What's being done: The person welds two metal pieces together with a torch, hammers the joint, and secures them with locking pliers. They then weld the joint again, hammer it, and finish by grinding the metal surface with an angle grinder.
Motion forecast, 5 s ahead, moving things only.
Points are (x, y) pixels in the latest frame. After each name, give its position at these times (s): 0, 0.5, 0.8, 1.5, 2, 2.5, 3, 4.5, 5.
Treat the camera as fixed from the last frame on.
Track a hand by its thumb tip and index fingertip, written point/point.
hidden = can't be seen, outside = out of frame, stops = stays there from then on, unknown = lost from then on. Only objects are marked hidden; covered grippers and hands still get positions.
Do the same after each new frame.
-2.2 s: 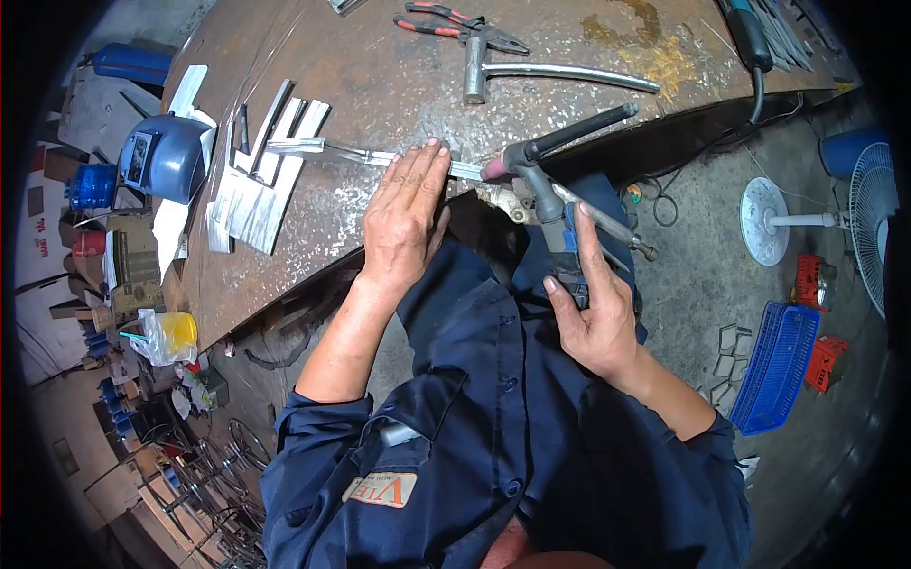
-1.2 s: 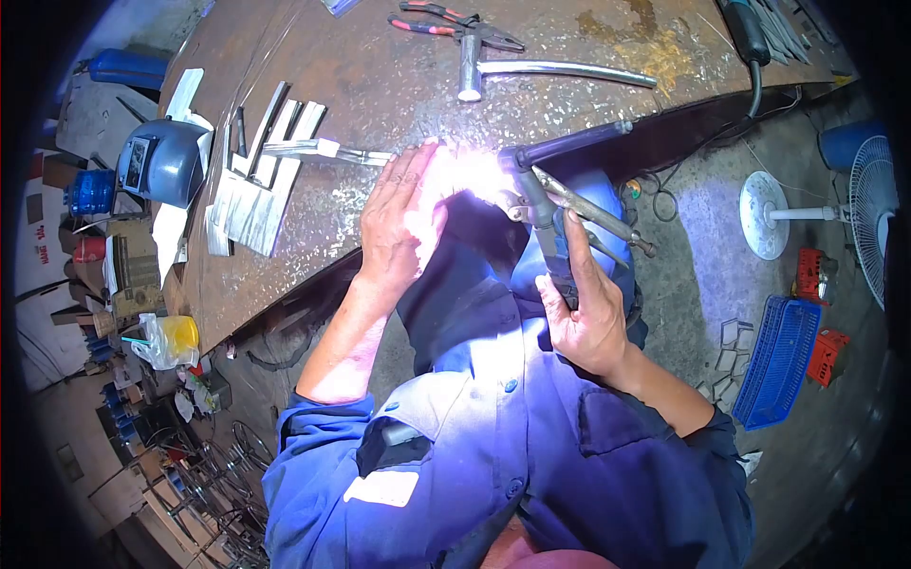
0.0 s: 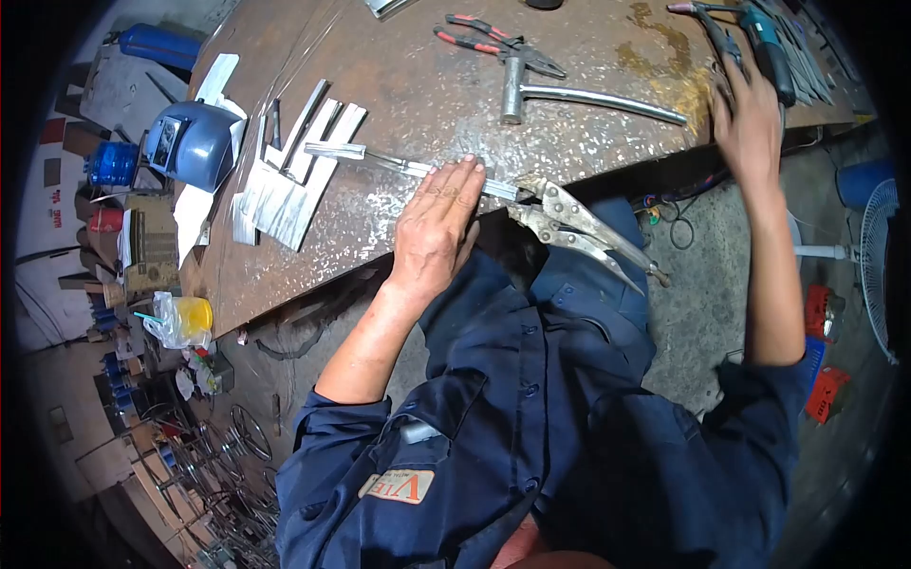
silver locking pliers: (578, 223) (572, 224) (571, 225) (566, 251) (665, 93) (538, 25) stops
steel hammer: (569, 95) (569, 95) (569, 95) (569, 95) (569, 95) (569, 95) (569, 95) (494, 133) (460, 63)
cleaver-shaped steel workpiece: (399, 166) (393, 161) (409, 168) (407, 174) (403, 190) (396, 306) (415, 309) (352, 229) (353, 229)
left hand: (469, 224)/(483, 166) (453, 218)/(464, 152) (356, 169)/(359, 137) (356, 173)/(356, 150) (353, 207)/(348, 178) (380, 326)/(374, 328) (391, 319)/(409, 313) (328, 253)/(310, 217) (325, 255)/(310, 221)
right hand: (722, 87)/(729, 49) (622, 265)/(629, 249) (619, 282)/(631, 278) (617, 312)/(603, 309) (718, 164)/(694, 124) (569, 82)/(564, 72) (433, 244)/(426, 251) (501, 155)/(476, 122) (459, 123)/(410, 79)

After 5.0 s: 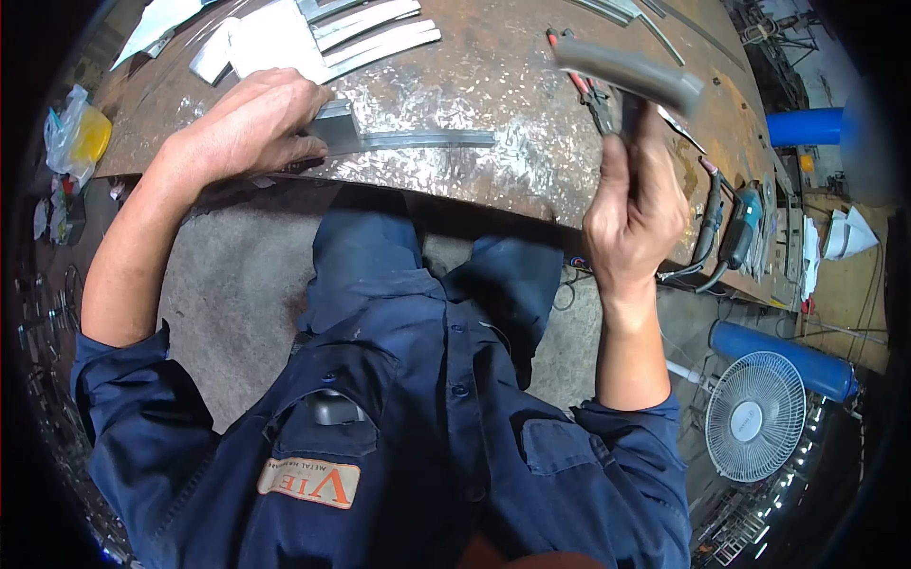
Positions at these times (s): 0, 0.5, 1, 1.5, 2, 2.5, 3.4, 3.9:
steel hammer: (633, 114) (537, 140) (558, 132) (570, 139) stops
cleaver-shaped steel workpiece: (359, 138) (364, 138) (369, 138) (365, 138) (364, 137) (366, 138) (361, 138) (366, 213)
left hand: (308, 145)/(319, 97) (314, 150)/(320, 101) (318, 149)/(324, 99) (327, 153)/(307, 120) (327, 153)/(310, 118) (328, 156)/(312, 120) (331, 151)/(311, 120) (342, 193)/(348, 203)
right hand: (589, 145)/(613, 94) (549, 158)/(554, 114) (556, 155)/(557, 110) (566, 147)/(561, 112) (400, 192)/(413, 133) (399, 192)/(421, 129) (371, 193)/(379, 137) (446, 212)/(440, 199)

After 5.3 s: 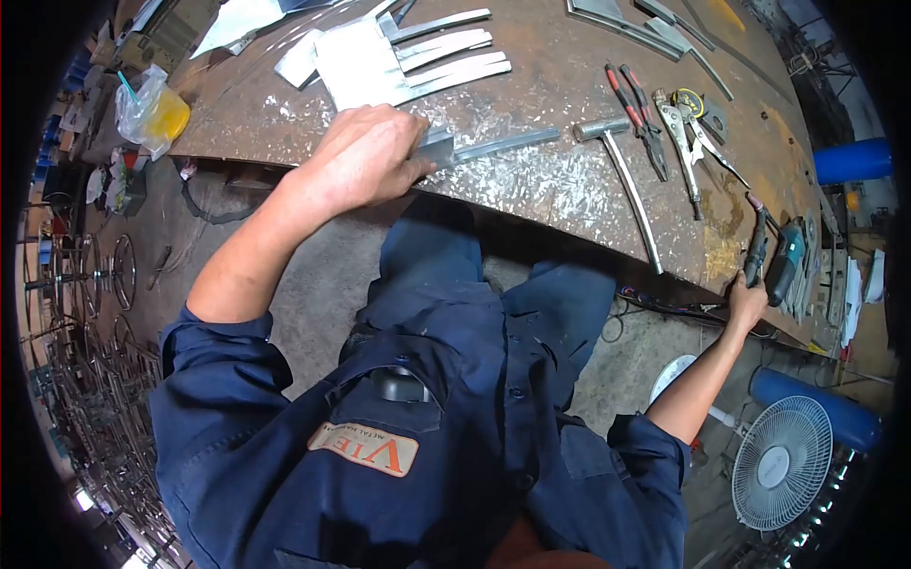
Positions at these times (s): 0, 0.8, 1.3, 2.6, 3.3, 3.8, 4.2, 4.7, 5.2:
TIG welding torch with pink nozzle: (757, 243) (575, 167) (508, 169) (665, 155) (721, 198) stops
steel hammer: (626, 179) (626, 179) (626, 179) (626, 179) (623, 169) (519, 180) (521, 152) (517, 178) (510, 183)
cleaver-shaped steel workpiece: (453, 152) (453, 148) (446, 148) (449, 145) (447, 192) (450, 191) (446, 190) (454, 192) (465, 189)
left hand: (426, 165)/(401, 146) (422, 162)/(400, 146) (421, 162)/(402, 147) (410, 167)/(401, 132) (422, 224)/(412, 211) (428, 224)/(416, 213) (429, 226)/(418, 206) (435, 230)/(423, 207) (440, 224)/(431, 207)
right hand: (738, 271)/(756, 281) (604, 257)/(618, 154) (542, 246)/(539, 163) (660, 224)/(696, 158) (627, 185)/(646, 162) (539, 207)/(520, 151) (535, 198)/(509, 133) (535, 205)/(521, 156) (532, 208)/(511, 159)

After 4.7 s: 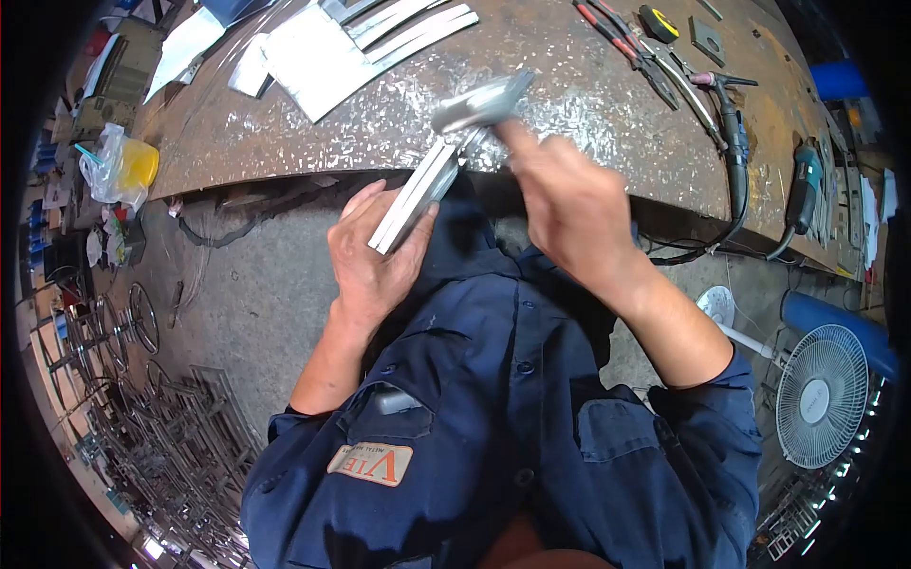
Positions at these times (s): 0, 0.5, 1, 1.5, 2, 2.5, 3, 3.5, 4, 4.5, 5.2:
steel hammer: (510, 137) (504, 142) (613, 110) (632, 111) stops
cleaver-shaped steel workpiece: (443, 165) (454, 159) (478, 109) (470, 102) (467, 104) (481, 101) (553, 124) (596, 144) (596, 135) (597, 141) (562, 135)
left hand: (431, 211)/(412, 189) (435, 203)/(421, 187) (457, 145)/(441, 132) (465, 147)/(452, 119) (462, 147)/(454, 124) (459, 149)/(456, 127) (544, 204)/(538, 137) (574, 185)/(604, 90) (575, 147)/(607, 121) (567, 159)/(612, 134) (530, 146)/(540, 101)
right hand: (537, 164)/(508, 112) (533, 167)/(498, 116) (609, 119)/(604, 82) (472, 145)/(446, 117) (465, 146)/(450, 118) (467, 140)/(487, 108) (552, 171)/(583, 175) (624, 167)/(622, 141) (610, 155)/(617, 132) (606, 180)/(622, 139) (606, 187)/(626, 138)

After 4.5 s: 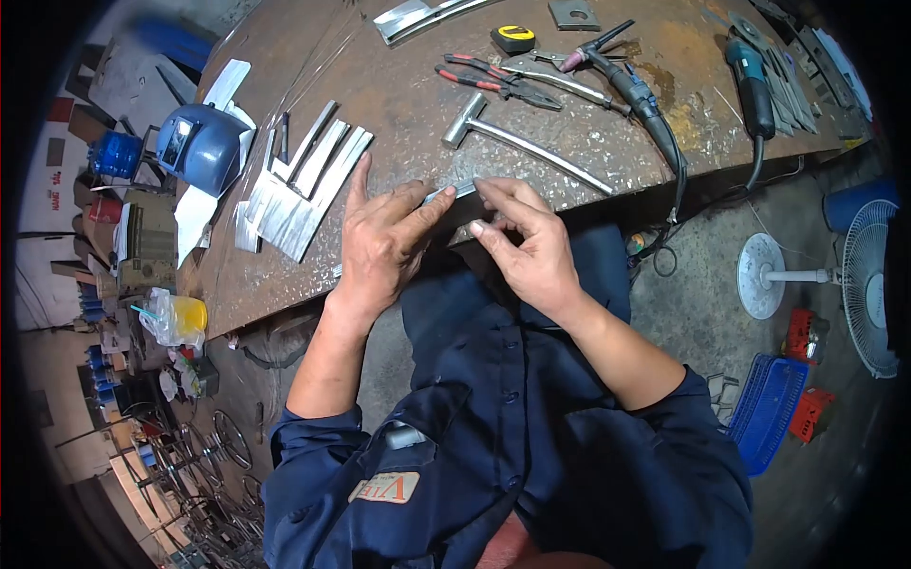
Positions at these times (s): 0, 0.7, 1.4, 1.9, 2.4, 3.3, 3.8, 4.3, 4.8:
steel hammer: (515, 142) (515, 142) (515, 142) (515, 142) (515, 142) (504, 134) (463, 124) (465, 127) (479, 104)
cleaver-shaped steel workpiece: (453, 202) (422, 215) (412, 231) (411, 229) (398, 241) (389, 216) (388, 212) (388, 209) (396, 198)
left hand: (442, 227)/(456, 191) (409, 233)/(393, 200) (421, 274)/(386, 233) (390, 274)/(368, 249) (382, 274)/(401, 274) (383, 216)/(355, 204) (384, 217)/(353, 220) (383, 208)/(352, 212) (385, 200)/(356, 202)
right hand: (477, 227)/(478, 184) (477, 234)/(475, 183) (488, 229)/(482, 186) (484, 223)/(486, 176) (413, 230)/(422, 220) (513, 142)/(525, 119) (493, 144)/(456, 104) (508, 145)/(463, 112) (514, 128)/(475, 97)

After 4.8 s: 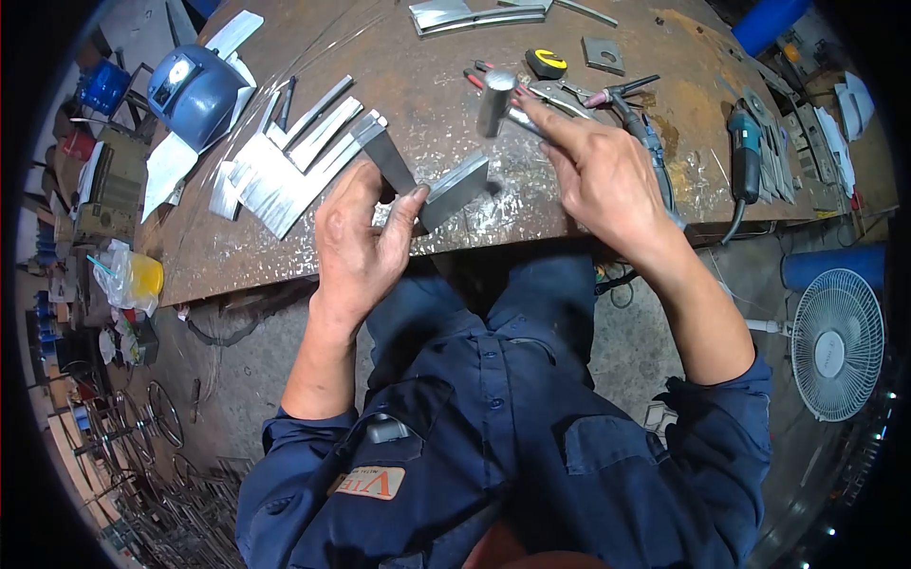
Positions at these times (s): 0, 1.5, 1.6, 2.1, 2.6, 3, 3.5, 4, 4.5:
TIG welding torch with pink nozzle: (638, 128) (638, 128) (638, 128) (638, 128) (638, 128) (681, 129) (553, 203) (534, 211) (530, 212)
steel hammer: (530, 124) (560, 178) stops
cleaver-shaped steel workpiece: (430, 195) (395, 214) (398, 213) (399, 212) (398, 215) (407, 212) (417, 207) stops
left hand: (416, 194)/(387, 189) (381, 240)/(362, 220) (380, 244)/(363, 220) (386, 251)/(362, 222) (383, 244)/(350, 212) (400, 219)/(389, 196) (409, 214)/(399, 192) stops
right hand: (555, 155)/(527, 116) (443, 238)/(457, 188) (445, 241)/(458, 191) (451, 243)/(461, 192) (639, 172)/(671, 148) (669, 194)/(695, 160) (565, 284)/(588, 203) (548, 288)/(562, 212) (547, 290)/(559, 212)

